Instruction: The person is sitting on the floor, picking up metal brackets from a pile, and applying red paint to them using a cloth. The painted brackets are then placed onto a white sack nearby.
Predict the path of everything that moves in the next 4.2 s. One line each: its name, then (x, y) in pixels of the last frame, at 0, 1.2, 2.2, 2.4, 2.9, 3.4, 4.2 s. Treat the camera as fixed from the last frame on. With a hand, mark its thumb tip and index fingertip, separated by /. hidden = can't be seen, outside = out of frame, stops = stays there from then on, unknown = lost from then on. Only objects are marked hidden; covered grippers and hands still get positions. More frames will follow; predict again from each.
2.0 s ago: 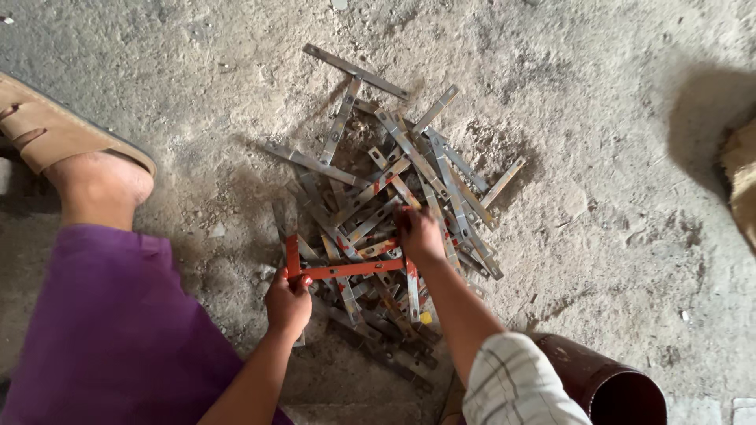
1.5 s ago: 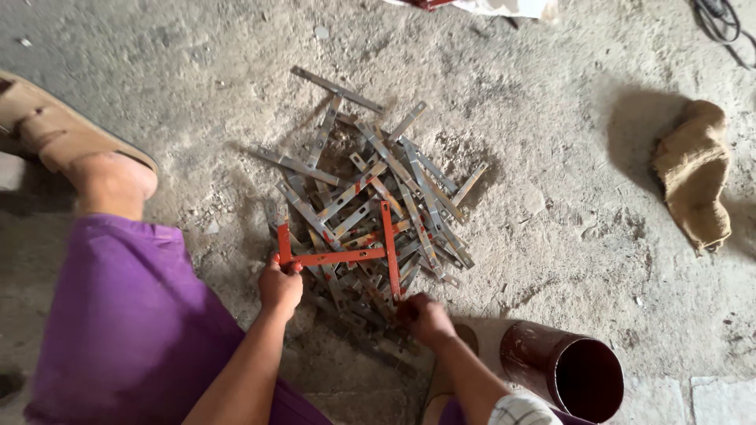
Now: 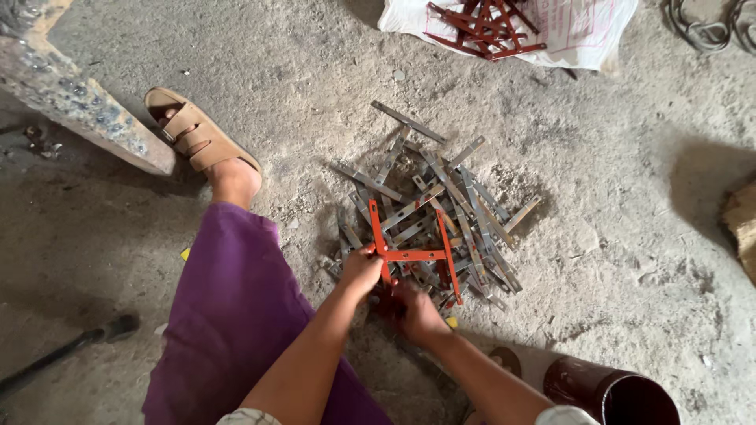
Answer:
H-shaped metal bracket: (413, 255) (434, 265) (423, 257) (418, 258) (419, 252) (422, 256) (405, 260)
red paint-soaked cloth: (391, 306) (494, 276) (459, 305) (426, 264) (406, 239) (413, 266) (377, 271)
left hand: (382, 252)/(386, 244) (398, 256)/(398, 246) (395, 257)/(396, 257) (404, 267)/(404, 258) (395, 277)/(405, 257) (395, 281)/(398, 259) (361, 270)/(362, 268)
right hand: (389, 308)/(386, 295) (494, 281)/(498, 265) (442, 316)/(440, 306) (417, 267)/(420, 256) (399, 241)/(398, 234) (413, 266)/(410, 254) (378, 279)/(374, 266)

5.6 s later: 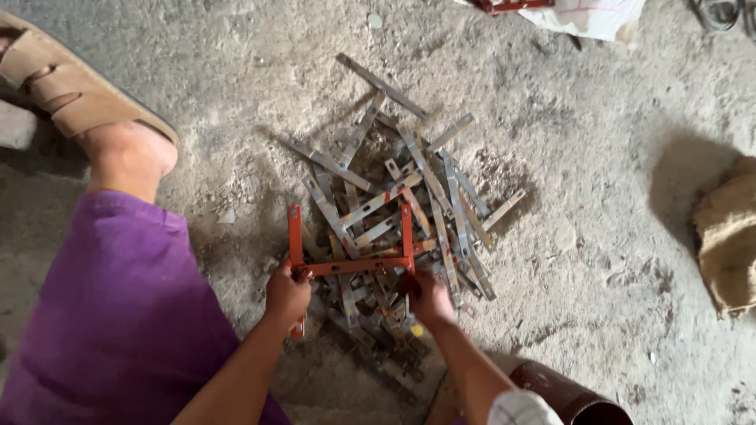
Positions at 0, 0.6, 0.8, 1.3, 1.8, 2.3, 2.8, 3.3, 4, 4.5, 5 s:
H-shaped metal bracket: (353, 266) (359, 258) (362, 249) (490, 33) outside stops
H-shaped metal bracket: (380, 201) (380, 201) (380, 201) (380, 201) (380, 201) (380, 201) (380, 201) (380, 201) (396, 177) (410, 171) (415, 208)
red paint-soaked cloth: (410, 284) (426, 323) (467, 316) outside outside outside outside (705, 352) (689, 349) (666, 344) (613, 397)
left hand: (308, 272)/(306, 266) (318, 265)/(316, 261) (323, 257)/(325, 253) (501, 104)/(484, 99) (468, 222)/(463, 212) (441, 220)/(432, 205) (345, 218)/(341, 225) (355, 203)/(340, 209) (364, 199)/(350, 203) (364, 178)/(342, 175) (350, 190)/(352, 187)
right hand: (410, 283)/(408, 274) (420, 331)/(415, 318) (457, 316)/(452, 310) outside outside outside outside (726, 348)/(695, 317) (697, 347)/(688, 329) (679, 341)/(668, 324) (615, 394)/(614, 390)

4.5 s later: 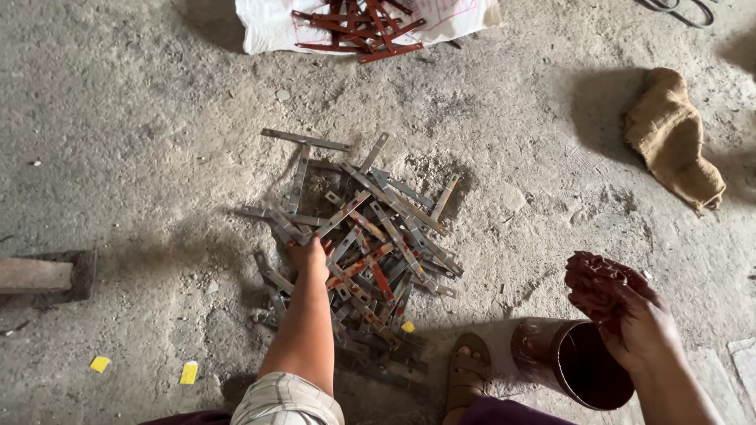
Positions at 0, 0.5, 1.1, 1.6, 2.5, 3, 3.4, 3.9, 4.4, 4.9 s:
H-shaped metal bracket: (343, 214) (353, 244) (348, 268) (371, 260) (355, 286) (350, 291) (350, 286) (372, 270) (417, 268) (436, 271)
red paint-soaked cloth: (599, 283) (604, 348) hidden hidden hidden (607, 318) (596, 333) (582, 339) (601, 327) (578, 319)
left hand: (316, 232)/(297, 236) (304, 248)/(306, 244) (305, 267)/(301, 265) (332, 251)/(325, 244) (319, 274)/(317, 266) (310, 282)/(310, 277) (308, 277)/(311, 275) (326, 266)/(330, 260) (362, 262)/(366, 255) (376, 264)/(381, 256)
right hand: (605, 277)/(597, 265) (604, 344)/(604, 340) (543, 351)/(549, 354) (527, 350)/(536, 355) (560, 322)/(561, 324) (592, 321)/(598, 316) (598, 320)/(598, 324) (581, 324)/(579, 316) (592, 318)/(597, 316) (573, 316)/(578, 310)

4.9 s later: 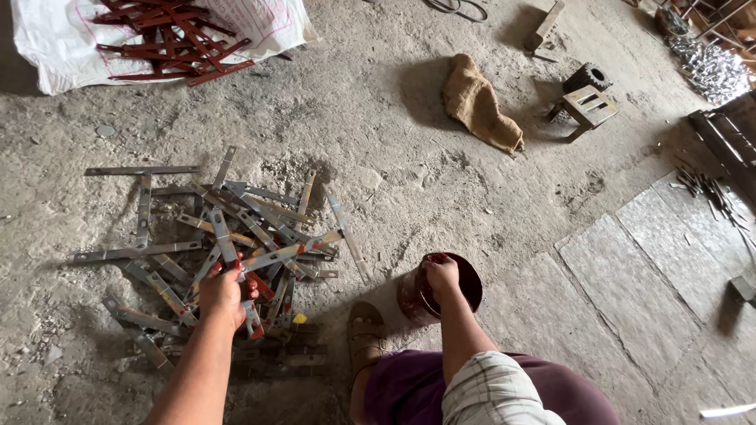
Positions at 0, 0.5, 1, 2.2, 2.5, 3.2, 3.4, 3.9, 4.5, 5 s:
H-shaped metal bracket: (289, 251) (285, 258) (201, 302) (194, 309) (195, 301) (212, 291) (215, 289) (219, 283) (216, 285) (223, 285)
red paint-soaked cloth: (433, 263) (411, 262) (291, 275) (276, 323) (285, 262) (256, 272) (233, 282) (278, 252) (173, 255) (204, 321)
left hand: (237, 265)/(241, 256) (236, 267)/(239, 262) (147, 318)/(149, 313) (150, 327)/(145, 331) (153, 322)/(156, 318) (170, 323)/(168, 302) (176, 317)/(174, 298) (185, 304)/(189, 290) (193, 308)/(192, 288) (191, 300)/(193, 300)
right hand: (428, 261)/(433, 256) (409, 248)/(405, 249) (285, 279)/(282, 275) (269, 323)/(261, 320) (272, 269)/(269, 264) (252, 272)/(248, 267) (230, 285)/(225, 277) (259, 253)/(256, 247) (165, 266)/(168, 261) (197, 333)/(193, 313)

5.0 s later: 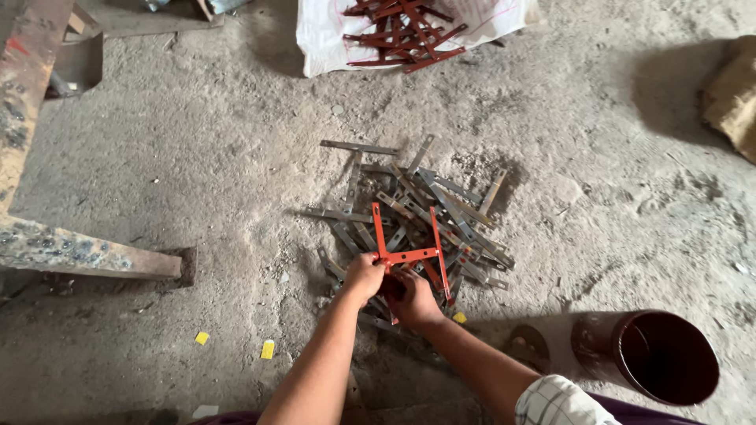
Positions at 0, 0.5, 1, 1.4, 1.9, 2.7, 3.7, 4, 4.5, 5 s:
H-shaped metal bracket: (411, 256) (410, 244) (399, 256) (394, 254) (389, 264) (383, 267) (374, 282) (379, 286) stops
red paint-soaked cloth: (395, 287) (505, 283) (473, 249) (394, 262) (368, 234) (375, 275) (423, 261) (395, 276) (417, 231) (433, 278)
left hand: (384, 261)/(385, 262) (389, 255)/(394, 244) (380, 258)/(375, 242) (381, 284)/(386, 255) (366, 283)/(374, 259) (351, 258)/(360, 261) (340, 287)/(340, 273) (342, 288)/(341, 276) stops
right hand: (388, 295)/(388, 277) (495, 278)/(492, 265) (472, 251)/(469, 237) (392, 264)/(394, 251) (357, 239)/(358, 231) (373, 292)/(370, 282) (416, 273)/(411, 258) (387, 285)/(386, 271) (413, 234)/(414, 228) (428, 285)/(426, 271)

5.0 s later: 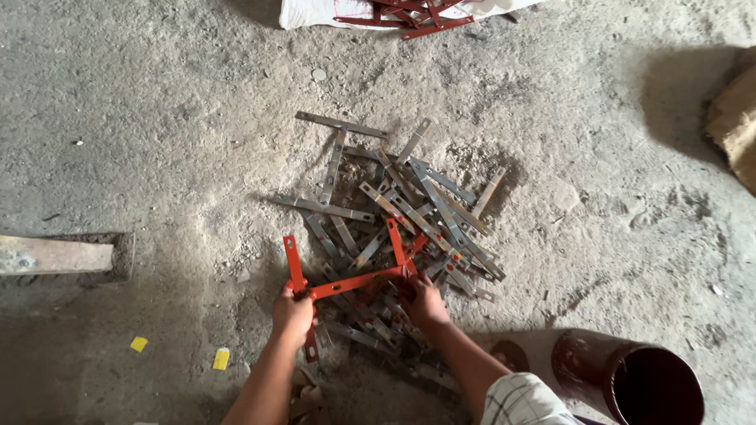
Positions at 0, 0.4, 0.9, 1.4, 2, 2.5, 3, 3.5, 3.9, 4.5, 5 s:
H-shaped metal bracket: (352, 282) (348, 287) (347, 281) (374, 283) outside outside stops
paint-smudged H-shaped metal bracket: hidden hidden (395, 261) (395, 261) (395, 261) (395, 261) (395, 261) (388, 256) (367, 263) (424, 250) (403, 261)
red paint-soaked cloth: (409, 287) (455, 261) (417, 320) (509, 258) (598, 234) (556, 239) (519, 223) (507, 216) (501, 223) (394, 277) (401, 255)
left hand: (312, 294)/(307, 283) (307, 297)/(304, 285) (303, 294)/(303, 281) (333, 288)/(335, 275) (526, 172)/(527, 171) (385, 266)/(383, 259) (360, 292)/(357, 295) (362, 293)/(360, 294) (332, 268)/(320, 265) (350, 244)/(356, 233) (329, 262)/(333, 251)
right hand: (403, 294)/(401, 278) (434, 262)/(436, 265) (413, 329)/(414, 323) (501, 261)/(498, 254) (610, 236)/(609, 222) (562, 244)/(560, 218) (543, 216)/(528, 201) (524, 204)/(512, 190) (508, 216)/(514, 201) (399, 278)/(395, 258) (400, 263)/(390, 249)

